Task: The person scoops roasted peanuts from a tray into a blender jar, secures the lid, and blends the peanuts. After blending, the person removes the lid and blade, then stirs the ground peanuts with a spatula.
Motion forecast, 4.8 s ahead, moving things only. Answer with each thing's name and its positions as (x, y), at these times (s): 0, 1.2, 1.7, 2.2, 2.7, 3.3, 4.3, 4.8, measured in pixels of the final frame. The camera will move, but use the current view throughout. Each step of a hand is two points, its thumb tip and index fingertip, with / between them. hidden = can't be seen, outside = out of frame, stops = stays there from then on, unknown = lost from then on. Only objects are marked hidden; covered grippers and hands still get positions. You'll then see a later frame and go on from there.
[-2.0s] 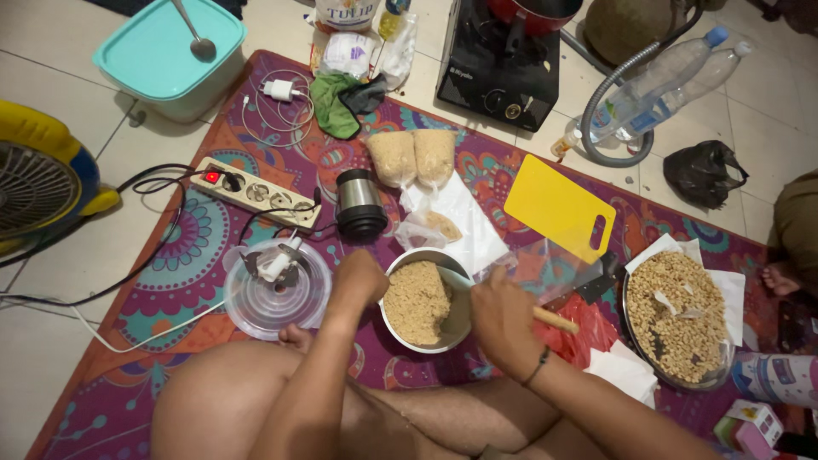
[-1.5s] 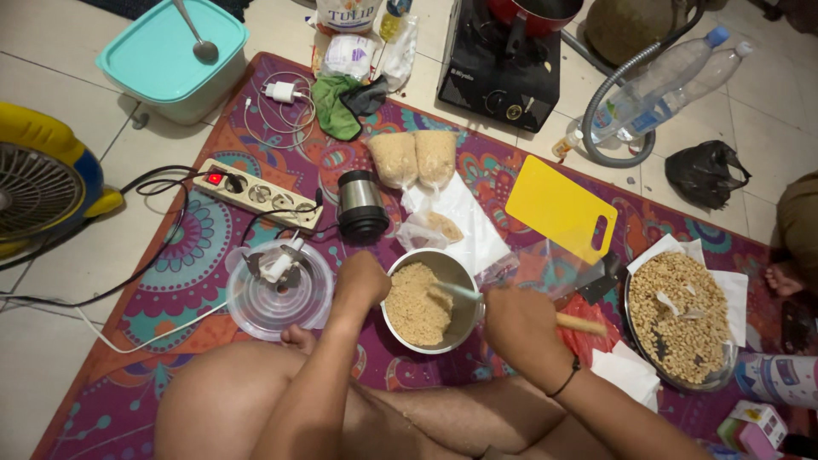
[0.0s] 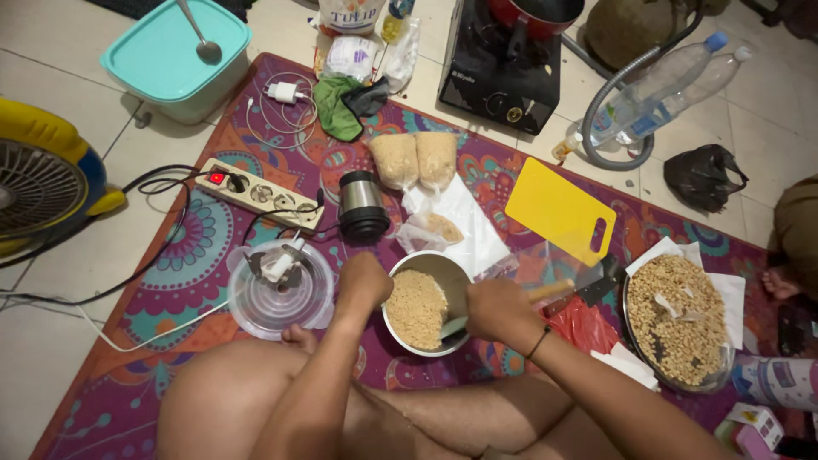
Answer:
teal spatula with wooden handle: (506, 309) (488, 327) (484, 330) (486, 321) (491, 313) (503, 303) (504, 297) (460, 287)
right hand: (481, 320)/(485, 313) (460, 327)/(461, 329) (455, 332)/(457, 334) (461, 321)/(463, 326) (461, 312)/(464, 314) (479, 300)/(481, 301) (477, 302)/(479, 305) (437, 298)/(439, 295)

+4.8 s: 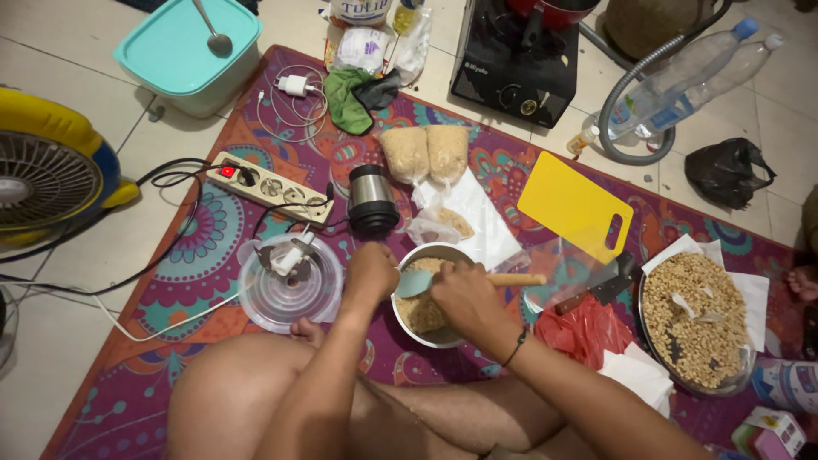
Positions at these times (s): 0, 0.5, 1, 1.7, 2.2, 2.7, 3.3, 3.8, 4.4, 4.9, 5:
teal spatula with wooden handle: (470, 281) (462, 286) (474, 271) (487, 293) (494, 296) (507, 317) (504, 320) (493, 328) (510, 321) (517, 313) (514, 311)
right hand: (446, 292)/(448, 289) (439, 297)/(442, 293) (450, 277)/(452, 280) (460, 292)/(463, 294) (469, 291)/(471, 294) (477, 318)/(479, 321) (477, 317)/(480, 321) (463, 317)/(467, 325) (484, 317)/(484, 323) (493, 308)/(492, 313) (491, 308)/(490, 311)

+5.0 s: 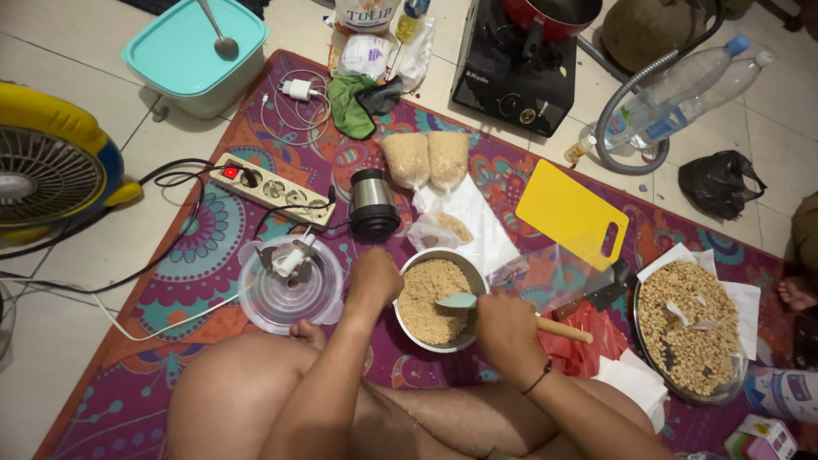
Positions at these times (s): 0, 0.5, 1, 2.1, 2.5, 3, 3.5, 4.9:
left hand: (392, 268)/(390, 269) (391, 270)/(390, 269) (393, 273)/(390, 270) (392, 278)/(387, 272) (393, 276)/(390, 270) (395, 278)/(388, 271) (393, 277)/(389, 271) (442, 302)/(446, 281)
right hand: (491, 312)/(490, 315) (497, 309)/(499, 309) (493, 321)/(494, 322) (464, 306)/(459, 302) (446, 307)/(448, 313) (441, 303)/(440, 305) (448, 307)/(449, 301) (450, 302)/(448, 293)

